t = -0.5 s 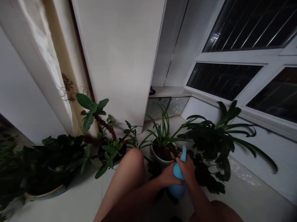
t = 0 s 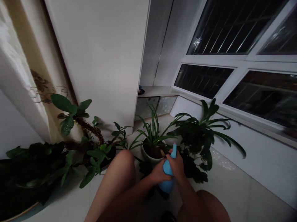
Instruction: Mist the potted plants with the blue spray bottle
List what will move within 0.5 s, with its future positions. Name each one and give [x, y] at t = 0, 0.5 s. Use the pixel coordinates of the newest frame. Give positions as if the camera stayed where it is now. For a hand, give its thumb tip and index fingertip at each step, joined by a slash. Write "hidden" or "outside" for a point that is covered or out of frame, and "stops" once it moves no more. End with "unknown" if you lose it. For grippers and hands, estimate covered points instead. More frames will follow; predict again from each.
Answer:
blue spray bottle: [168, 169] [172, 162]
left hand: [173, 180]/[171, 162] [157, 154]/[163, 158]
right hand: [169, 153]/[170, 150] [176, 150]/[179, 143]

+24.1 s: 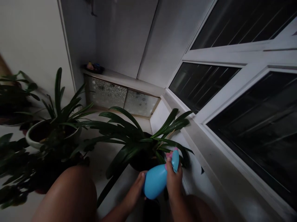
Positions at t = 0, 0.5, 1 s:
blue spray bottle: [158, 179] [157, 182] [161, 193]
left hand: [144, 171]/[150, 173] [146, 175]/[152, 174] [150, 190]/[150, 187]
right hand: [168, 157]/[171, 152] [168, 159]/[171, 154] [171, 165]/[174, 159]

